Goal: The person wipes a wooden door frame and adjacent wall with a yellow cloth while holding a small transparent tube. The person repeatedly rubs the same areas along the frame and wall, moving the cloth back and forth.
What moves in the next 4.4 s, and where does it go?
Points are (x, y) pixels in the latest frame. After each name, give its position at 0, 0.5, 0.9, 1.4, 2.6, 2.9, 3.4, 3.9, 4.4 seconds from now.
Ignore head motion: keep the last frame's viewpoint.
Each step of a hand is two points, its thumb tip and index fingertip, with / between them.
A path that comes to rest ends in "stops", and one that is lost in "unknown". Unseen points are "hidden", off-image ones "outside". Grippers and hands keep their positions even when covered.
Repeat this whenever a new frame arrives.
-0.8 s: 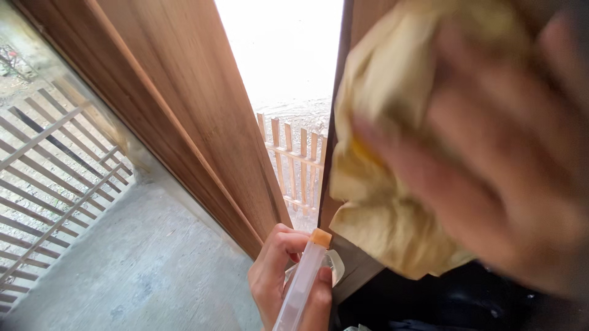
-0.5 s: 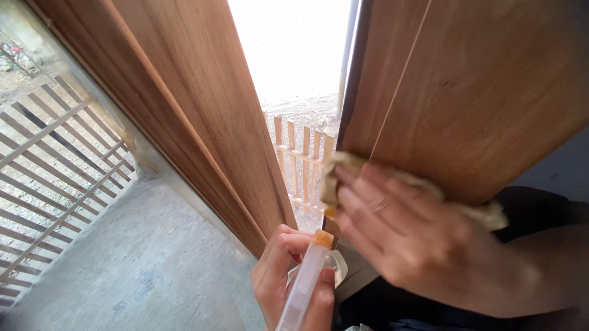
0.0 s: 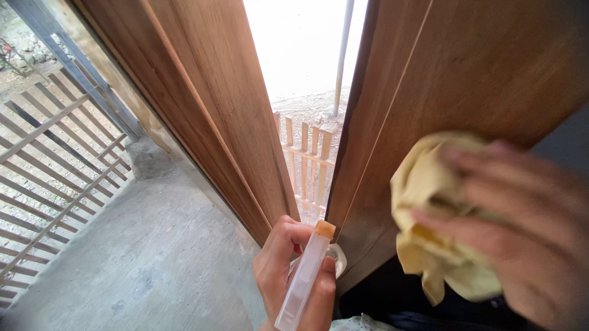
yellow cloth: (437, 211) (399, 190) (369, 206) (382, 218) (453, 241) (425, 226) (468, 217) (415, 238) (419, 213)
clear spray bottle with orange nozzle: (307, 274) (317, 288) (315, 287) (319, 283) (362, 266) (368, 274) (366, 266) (366, 255) (358, 265)
left hand: (325, 265)/(317, 245) (340, 272)/(321, 262) (328, 279)/(322, 258) (331, 272)/(327, 259) (375, 258)/(369, 245) (380, 264)/(374, 254) (378, 259)/(372, 246) (376, 250)/(371, 239) (368, 260)/(362, 254)
right hand: (448, 236)/(420, 210) (385, 208)/(369, 199) (372, 245)/(356, 229) (357, 246)/(346, 222) (437, 276)/(443, 261) (412, 251)/(413, 244) (442, 244)/(456, 241) (414, 263)/(414, 256) (415, 230)/(408, 218)

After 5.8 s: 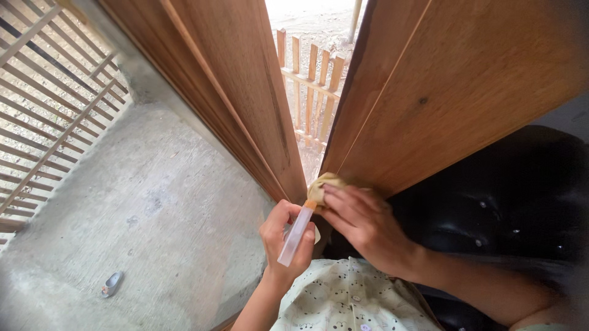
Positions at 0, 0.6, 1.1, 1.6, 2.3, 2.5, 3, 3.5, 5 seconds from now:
yellow cloth: (327, 188) (359, 205) (345, 198) (358, 210) (378, 217) (371, 207) (340, 232) (325, 216) (307, 193)
clear spray bottle with orange nozzle: (297, 233) (303, 234) (301, 233) (307, 226) (314, 228) (312, 230) (300, 234) (293, 239) (287, 249)
left hand: (307, 224)/(304, 217) (314, 225)/(310, 218) (310, 227)/(307, 219) (319, 219)/(314, 214) (324, 222)/(318, 218) (323, 225)/(316, 218) (308, 227)/(302, 223) (301, 231)/(295, 228) (294, 241)/(287, 237)
right hand: (337, 221)/(325, 207) (328, 221)/(318, 204) (350, 221)/(338, 210) (362, 231)/(353, 223) (368, 227)/(360, 220) (365, 213)/(357, 208) (348, 245)/(335, 235) (329, 231)/(321, 223) (310, 207)/(304, 196)

